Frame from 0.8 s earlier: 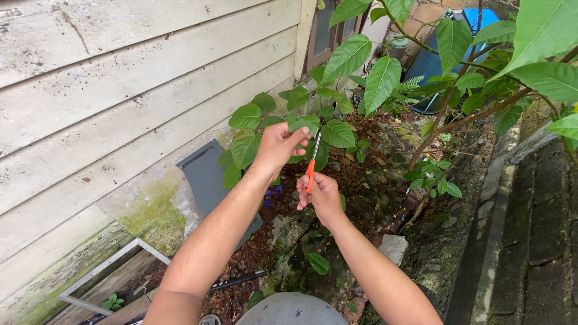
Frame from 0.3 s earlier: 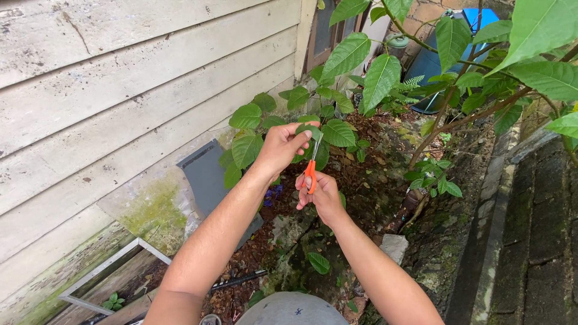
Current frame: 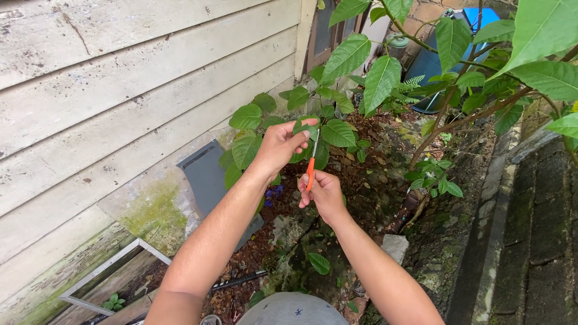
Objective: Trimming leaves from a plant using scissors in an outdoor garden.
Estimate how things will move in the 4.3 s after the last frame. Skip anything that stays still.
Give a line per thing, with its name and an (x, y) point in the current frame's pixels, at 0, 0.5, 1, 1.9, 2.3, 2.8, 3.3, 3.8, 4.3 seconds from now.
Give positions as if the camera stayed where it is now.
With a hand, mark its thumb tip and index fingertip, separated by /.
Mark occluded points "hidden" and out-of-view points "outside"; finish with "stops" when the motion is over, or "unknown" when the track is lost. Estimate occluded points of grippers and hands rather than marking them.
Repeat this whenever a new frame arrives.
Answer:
orange-handled scissors: (312, 164) (317, 164) (316, 168) (313, 177) (308, 183) (311, 179) (311, 179) (313, 180) (309, 187)
small green leaf: (306, 130) (308, 134) (307, 136) (303, 143) (310, 147) (310, 147) (312, 149) (310, 156) (308, 165)
left hand: (307, 135)/(313, 121) (307, 140)/(310, 118) (311, 145)/(311, 122) (300, 147)/(306, 142) (302, 146)/(305, 137) (306, 148)/(305, 142) (308, 151)/(309, 145) (308, 157)/(304, 150) (307, 167)/(303, 160)
right hand: (303, 174)/(299, 187) (310, 173)/(303, 187) (308, 178)/(303, 192) (307, 188)/(302, 201) (303, 194)/(296, 204) (303, 188)/(298, 201) (303, 192)/(301, 203) (305, 192)/(303, 205) (303, 198)/(304, 210)

